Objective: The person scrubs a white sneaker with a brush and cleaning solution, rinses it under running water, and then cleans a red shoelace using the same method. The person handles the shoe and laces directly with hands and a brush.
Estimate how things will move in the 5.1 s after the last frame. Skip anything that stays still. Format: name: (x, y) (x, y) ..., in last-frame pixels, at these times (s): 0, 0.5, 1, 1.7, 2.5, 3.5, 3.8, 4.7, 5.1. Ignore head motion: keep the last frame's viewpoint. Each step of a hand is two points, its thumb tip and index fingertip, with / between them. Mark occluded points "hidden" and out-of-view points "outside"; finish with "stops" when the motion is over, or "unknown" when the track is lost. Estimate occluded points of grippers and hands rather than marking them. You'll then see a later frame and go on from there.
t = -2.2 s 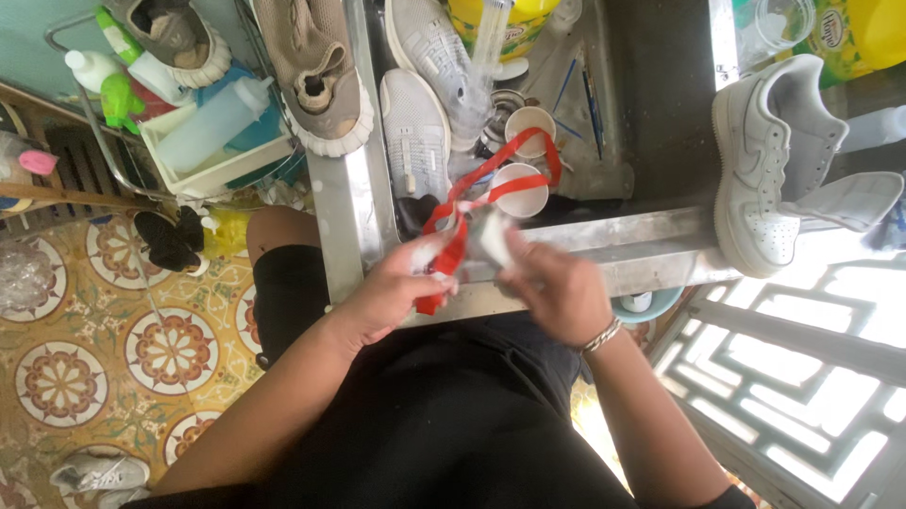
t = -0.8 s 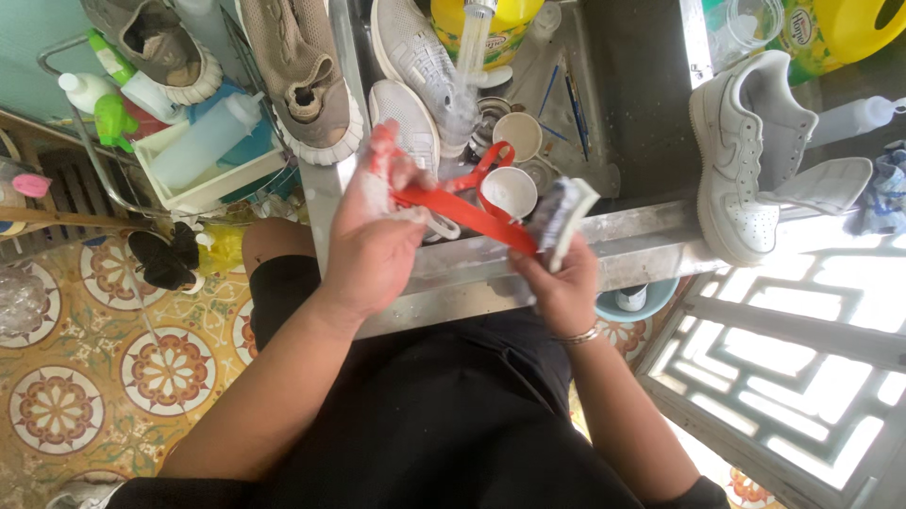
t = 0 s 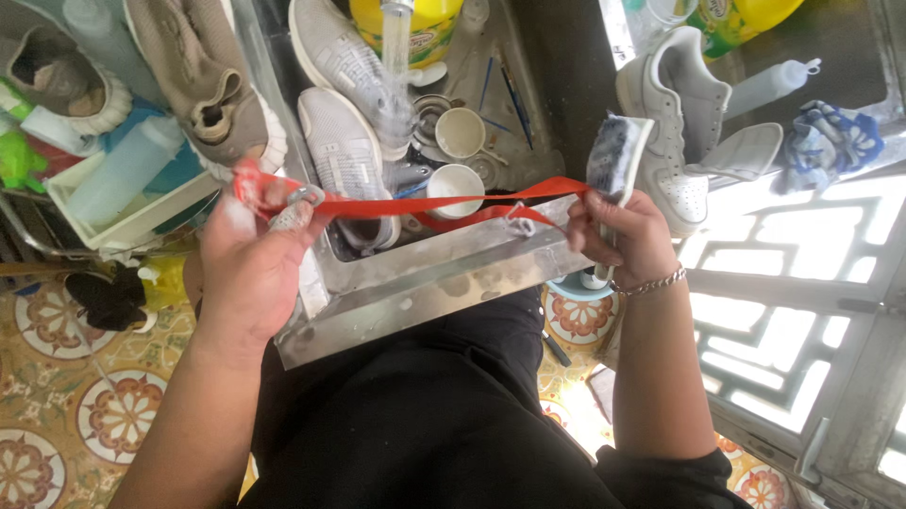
red lanyard strap with clip: (425, 206) (436, 226) (443, 246) (437, 237) (393, 248) (393, 226) (390, 233) (359, 254) (355, 247)
white scrub brush: (614, 177) (626, 176) (603, 171) (556, 183) (438, 226) (366, 284) (367, 269) (446, 203) (442, 204)
left hand: (308, 215)/(274, 174) (315, 229)/(294, 192) (344, 272)/(314, 252) (347, 288)/(334, 253) (381, 296)/(387, 259) (366, 305)/(378, 243) (357, 308)/(373, 276) (313, 325)/(337, 298) (306, 309)/(300, 314)
right hand: (596, 197)/(582, 214) (611, 210)/(616, 224) (572, 192)/(573, 208) (562, 205)/(575, 184) (453, 248)/(442, 214) (395, 290)/(375, 261) (389, 293)/(374, 263) (444, 226)/(448, 209) (453, 204)/(469, 191)

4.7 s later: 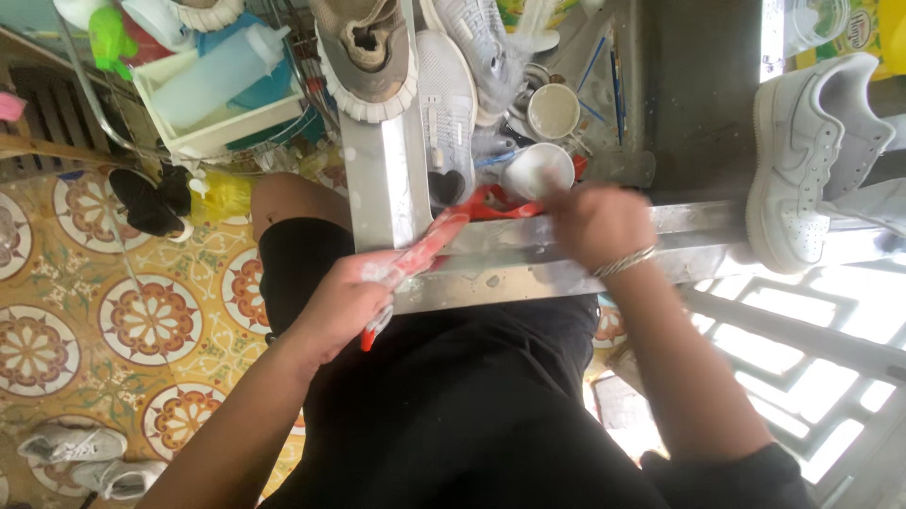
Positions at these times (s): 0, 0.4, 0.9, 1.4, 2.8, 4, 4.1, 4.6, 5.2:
red lanyard strap with clip: (456, 218) (459, 210) (479, 212) (484, 245) (481, 238) (518, 220) (528, 218) (516, 223) (513, 226)
white scrub brush: (553, 187) (555, 187) (556, 188) (531, 219) (516, 209) (614, 184) (601, 195) (586, 194) (563, 202)
left hand: (394, 280)/(420, 257) (395, 263)/(386, 265) (457, 236)/(442, 238) (495, 230)/(512, 198) (491, 240)/(513, 197) (514, 256)/(525, 239) (514, 246)/(526, 234) (490, 257)/(511, 254) (493, 261)/(514, 260)
right hand: (547, 210)/(551, 193) (538, 187)/(556, 177) (563, 210)/(570, 185) (543, 247)/(546, 217) (526, 243)/(526, 213) (611, 209)/(623, 182) (603, 227)/(611, 202) (583, 227)/(584, 200) (569, 242)/(561, 215)

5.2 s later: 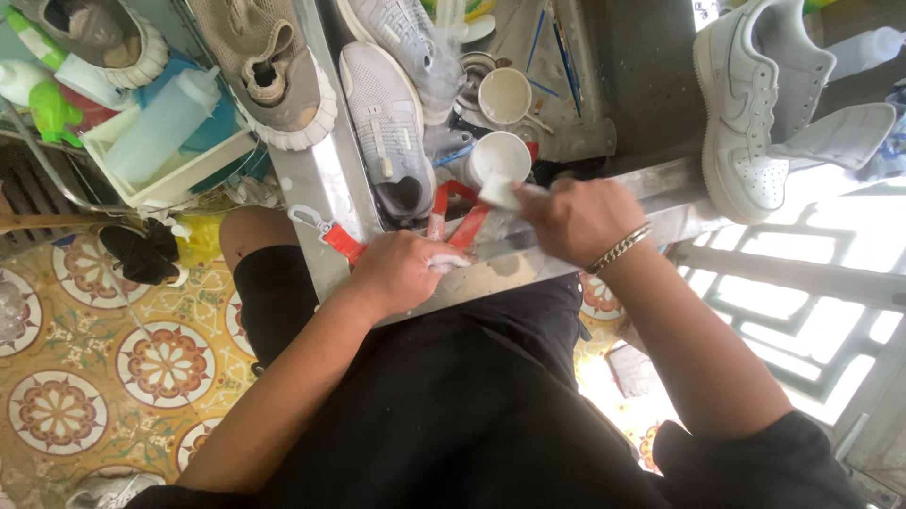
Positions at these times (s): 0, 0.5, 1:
red lanyard strap with clip: (459, 229) (447, 224) (449, 212)
white scrub brush: (504, 195) (482, 222) (456, 241)
right hand: (517, 233)/(506, 208) (514, 231)/(507, 220) (500, 238)/(475, 212)

